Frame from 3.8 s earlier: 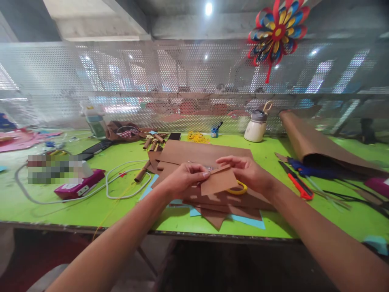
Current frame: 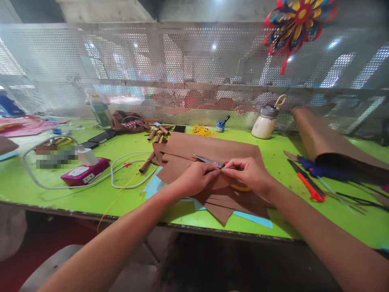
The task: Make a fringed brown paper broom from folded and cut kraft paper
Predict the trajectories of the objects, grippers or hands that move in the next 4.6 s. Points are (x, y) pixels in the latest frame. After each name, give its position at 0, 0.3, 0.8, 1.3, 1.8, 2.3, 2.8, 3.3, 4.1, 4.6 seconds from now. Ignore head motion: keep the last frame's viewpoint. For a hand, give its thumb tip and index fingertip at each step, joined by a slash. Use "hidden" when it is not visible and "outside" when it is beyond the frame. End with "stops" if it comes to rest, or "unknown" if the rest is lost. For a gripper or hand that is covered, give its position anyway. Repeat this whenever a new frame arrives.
small brown kraft paper piece: (219, 180) (221, 178) (221, 178) (221, 177) (225, 172) (232, 172) (223, 172) (220, 184) (220, 173) (217, 177)
left hand: (220, 174)/(219, 181) (219, 172)/(222, 176) (220, 173)/(221, 177) (220, 172)/(217, 180) (222, 172)/(216, 176) (220, 175)/(220, 175) (220, 172)/(223, 175) (220, 176)/(220, 177) (216, 167)/(220, 164) (220, 170)/(222, 177)
right hand: (224, 172)/(223, 175) (225, 170)/(224, 172) (225, 170)/(224, 172) (228, 168)/(226, 169) (231, 160)/(226, 164) (238, 159)/(229, 156) (229, 172)/(224, 174) (222, 177)/(221, 179) (229, 168)/(224, 164) (226, 173)/(217, 169)

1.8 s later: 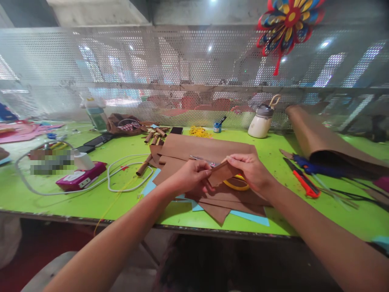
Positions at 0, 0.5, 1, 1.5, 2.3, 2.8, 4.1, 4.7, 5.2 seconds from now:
small brown kraft paper piece: (222, 173) (228, 172) (220, 173) (217, 185) (216, 174) (214, 177) (219, 180) stops
left hand: (219, 173)/(213, 177) (216, 175)/(216, 175) (217, 173)/(220, 176) (217, 177)/(217, 177) (213, 168)/(216, 165) (216, 171)/(219, 177) (217, 176)/(220, 179) (216, 175)/(218, 175) (214, 175)/(217, 173)
right hand: (227, 160)/(222, 165) (234, 159)/(225, 156) (225, 172)/(220, 175) (219, 177)/(218, 179) (225, 168)/(220, 165) (223, 173)/(214, 170) (224, 173)/(222, 175) (226, 173)/(222, 173) (224, 174)/(219, 173)

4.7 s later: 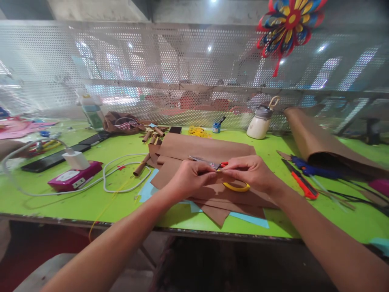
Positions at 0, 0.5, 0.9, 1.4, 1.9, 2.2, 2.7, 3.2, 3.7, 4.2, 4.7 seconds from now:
small brown kraft paper piece: (218, 178) (217, 179) (216, 180) (216, 180) (215, 183) (216, 183) (222, 179) (223, 186) (215, 178) (215, 178) (214, 174)
left hand: (216, 176)/(217, 176) (213, 176)/(217, 174) (213, 176)/(217, 176) (213, 177)/(217, 181) (219, 176)/(217, 182) (217, 175)/(212, 180) (217, 177)/(221, 181) (214, 167)/(215, 172) (212, 172)/(209, 172) (213, 175)/(212, 171) (216, 172)/(213, 168)
right hand: (226, 174)/(222, 174) (224, 175)/(219, 174) (221, 177)/(218, 179) (223, 176)/(226, 183) (219, 178)/(224, 185) (221, 174)/(226, 182) (226, 181)/(217, 176) (218, 178)/(218, 186) (222, 176)/(219, 176) (222, 175)/(214, 172) (221, 173)/(215, 168)

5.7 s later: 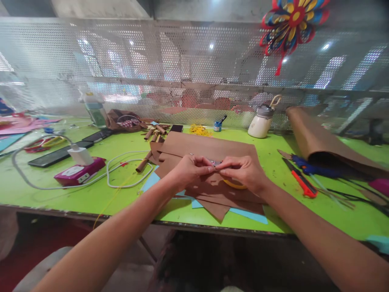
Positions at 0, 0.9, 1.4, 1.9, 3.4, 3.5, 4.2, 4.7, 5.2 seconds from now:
small brown kraft paper piece: (216, 175) (217, 174) (218, 172) (218, 173) (218, 168) (217, 166) (225, 164) (216, 174) (216, 168)
right hand: (221, 173)/(216, 171) (221, 171)/(220, 173) (224, 170)/(221, 170) (225, 169)/(225, 173) (227, 161)/(222, 167) (230, 157)/(223, 162) (226, 169)/(222, 170) (219, 176)/(216, 177) (223, 170)/(218, 166)

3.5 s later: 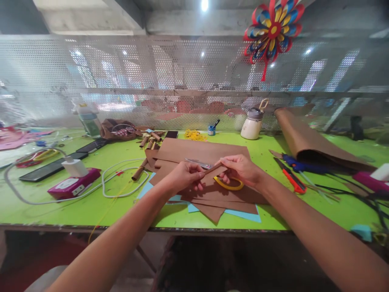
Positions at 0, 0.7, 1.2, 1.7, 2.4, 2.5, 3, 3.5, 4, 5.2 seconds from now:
small brown kraft paper piece: (211, 170) (217, 167) (210, 178) (210, 171) (209, 176) (209, 177) (212, 174) stops
left hand: (210, 174)/(205, 177) (211, 175)/(214, 176) (211, 175)/(208, 176) (209, 174)/(210, 170) (208, 171)/(211, 180) (210, 174)/(214, 181) (210, 176)/(212, 180) (210, 176)/(214, 177) stops
right hand: (222, 160)/(216, 166) (218, 172)/(215, 174) (213, 179)/(211, 181) (216, 173)/(212, 169) (215, 177)/(208, 175) (215, 177)/(208, 175) (215, 177)/(209, 172) (214, 173)/(215, 174) stops

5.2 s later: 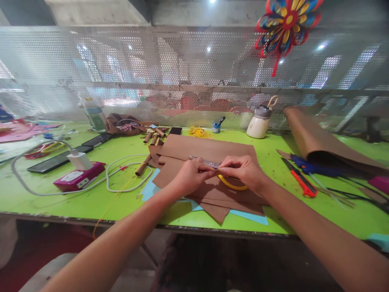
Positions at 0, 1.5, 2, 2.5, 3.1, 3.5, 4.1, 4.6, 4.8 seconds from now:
left hand: (217, 173)/(218, 173) (217, 173)/(213, 179) (212, 169)/(211, 175) (215, 171)/(218, 176) (214, 169)/(208, 168) (219, 173)/(215, 169) (220, 173)/(215, 169) (218, 171)/(216, 175) (218, 172)/(217, 176)
right hand: (221, 171)/(219, 172) (223, 165)/(225, 171) (230, 157)/(223, 157) (224, 169)/(219, 171) (221, 171)/(217, 170) (219, 172)/(215, 168) (222, 172)/(218, 168) (220, 176)/(214, 170) (220, 176)/(214, 170)

